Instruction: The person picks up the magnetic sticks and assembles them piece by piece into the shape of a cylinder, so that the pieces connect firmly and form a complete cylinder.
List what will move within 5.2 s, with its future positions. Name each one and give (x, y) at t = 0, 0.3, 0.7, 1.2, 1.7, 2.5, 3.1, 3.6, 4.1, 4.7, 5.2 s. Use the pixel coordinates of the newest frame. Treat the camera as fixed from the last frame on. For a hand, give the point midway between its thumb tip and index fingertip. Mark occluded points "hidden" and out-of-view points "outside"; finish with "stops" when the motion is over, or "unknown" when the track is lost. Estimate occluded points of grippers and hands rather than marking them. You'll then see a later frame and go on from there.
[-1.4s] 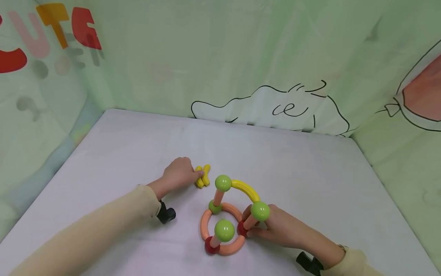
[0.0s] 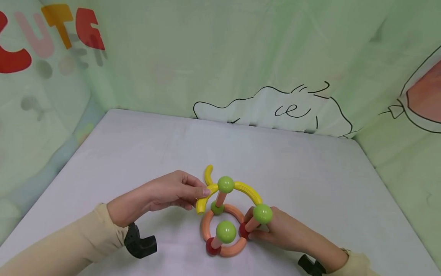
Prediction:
magnetic stick and ball frame: (234, 217) (233, 218) (233, 217) (232, 216) (233, 216) (232, 217) (230, 218) (230, 218) (230, 218) (228, 220) (226, 222)
curved yellow magnetic stick: (204, 196) (205, 199) (209, 203) (212, 204) (212, 204) (210, 204) (207, 206) (206, 205) (206, 207) (212, 228) (210, 234)
left hand: (219, 196) (221, 199) (225, 202) (227, 201) (227, 202) (226, 242) (225, 243) (213, 213) (224, 211) (217, 218) (213, 222)
right hand: (256, 237) (256, 237) (256, 236) (256, 235) (255, 235) (254, 236) (255, 236) (256, 239) (253, 235) (252, 218) (255, 234)

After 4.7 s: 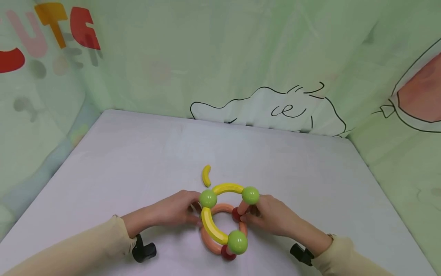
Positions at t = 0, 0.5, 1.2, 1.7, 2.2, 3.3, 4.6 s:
curved yellow magnetic stick: (211, 228) (210, 234) stops
curved yellow magnetic stick: (205, 176) (205, 176) (205, 176) (205, 176) (220, 180) (275, 204) hidden
right hand: (251, 217) (254, 233) (252, 226) (225, 182) (235, 182) (283, 209) unknown

